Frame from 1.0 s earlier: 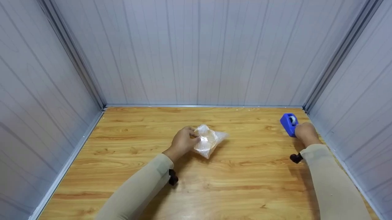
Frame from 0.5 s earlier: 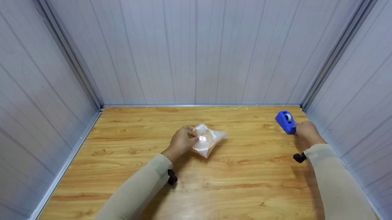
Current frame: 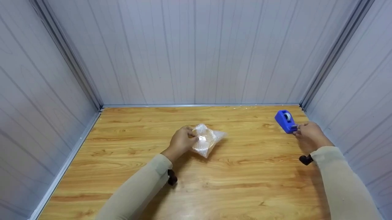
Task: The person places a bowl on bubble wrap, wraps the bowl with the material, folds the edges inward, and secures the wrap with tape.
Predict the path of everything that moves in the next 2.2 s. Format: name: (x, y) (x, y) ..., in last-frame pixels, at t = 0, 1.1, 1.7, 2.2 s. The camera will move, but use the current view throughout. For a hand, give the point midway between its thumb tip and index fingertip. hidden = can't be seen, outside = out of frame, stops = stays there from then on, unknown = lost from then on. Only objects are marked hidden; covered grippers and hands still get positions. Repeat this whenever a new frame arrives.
right hand: (299, 125) (294, 132) (295, 133) (280, 128)

